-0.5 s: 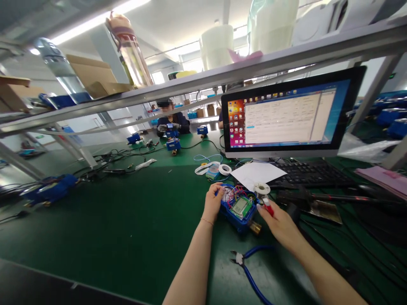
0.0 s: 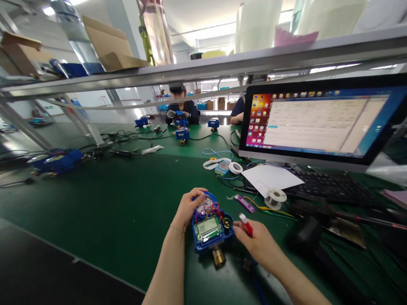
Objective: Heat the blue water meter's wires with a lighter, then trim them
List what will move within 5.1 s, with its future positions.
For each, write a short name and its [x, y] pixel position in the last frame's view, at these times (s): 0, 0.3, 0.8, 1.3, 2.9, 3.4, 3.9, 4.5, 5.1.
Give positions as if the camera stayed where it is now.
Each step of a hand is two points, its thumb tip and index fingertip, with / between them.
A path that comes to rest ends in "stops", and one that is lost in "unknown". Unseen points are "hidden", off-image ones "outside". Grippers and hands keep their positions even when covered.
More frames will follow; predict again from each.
blue water meter: [209, 226] [204, 240] [203, 240] [201, 239] hidden hidden [219, 225] [227, 242] [229, 243]
red lighter: [247, 226] [234, 202] [224, 206] [224, 205] hidden hidden [254, 225] [293, 232] [257, 274]
left hand: [207, 195]/[206, 200] [204, 208]/[203, 212] [201, 208]/[200, 213] [204, 211]/[202, 216] unknown
right hand: [235, 225]/[243, 238] [218, 210]/[228, 214] [209, 216]/[224, 215] [207, 215]/[221, 215] unknown

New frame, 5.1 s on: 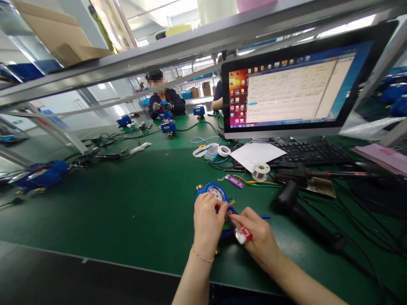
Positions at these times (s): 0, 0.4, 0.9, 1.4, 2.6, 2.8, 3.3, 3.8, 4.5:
red lighter: [244, 234] [264, 220] [247, 222] [247, 223] [245, 221] stops
right hand: [235, 220]/[226, 219] [257, 194]/[258, 225] [240, 206]/[247, 227] [238, 206]/[246, 228] [240, 206]/[246, 227] [240, 206]/[246, 227] [240, 203]/[246, 227] [239, 206]/[246, 227] [241, 202]/[247, 226]

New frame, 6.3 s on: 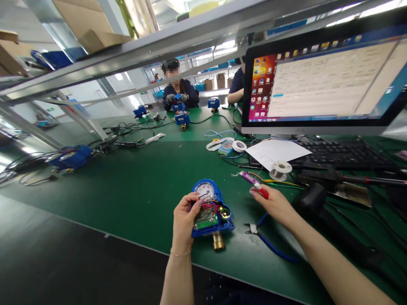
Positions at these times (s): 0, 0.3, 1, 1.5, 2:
blue water meter: [211, 211] [207, 213] [212, 209] [220, 200] [221, 195]
red lighter: [261, 191] [261, 201] [265, 204] stops
left hand: [202, 199]/[199, 199] [197, 200]/[193, 197] [220, 240]/[197, 198] [240, 227]/[209, 194] [233, 212]/[212, 195]
right hand: [250, 191]/[250, 192] [260, 202]/[258, 198] [285, 231]/[283, 219] [326, 246]/[312, 234] [316, 240]/[309, 234]

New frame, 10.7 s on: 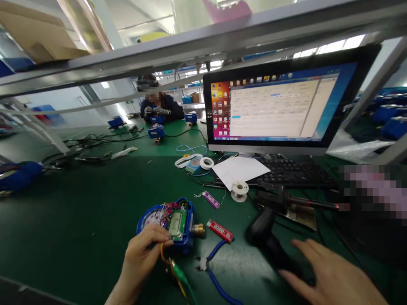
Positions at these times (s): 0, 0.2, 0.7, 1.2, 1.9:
black barcode scanner: [272, 244] [269, 238] [232, 241] [234, 237] [232, 242]
right hand: [286, 272]/[286, 247] [282, 265]/[272, 239] [249, 269]/[240, 261] [249, 264]/[241, 258] [247, 269]/[236, 259]

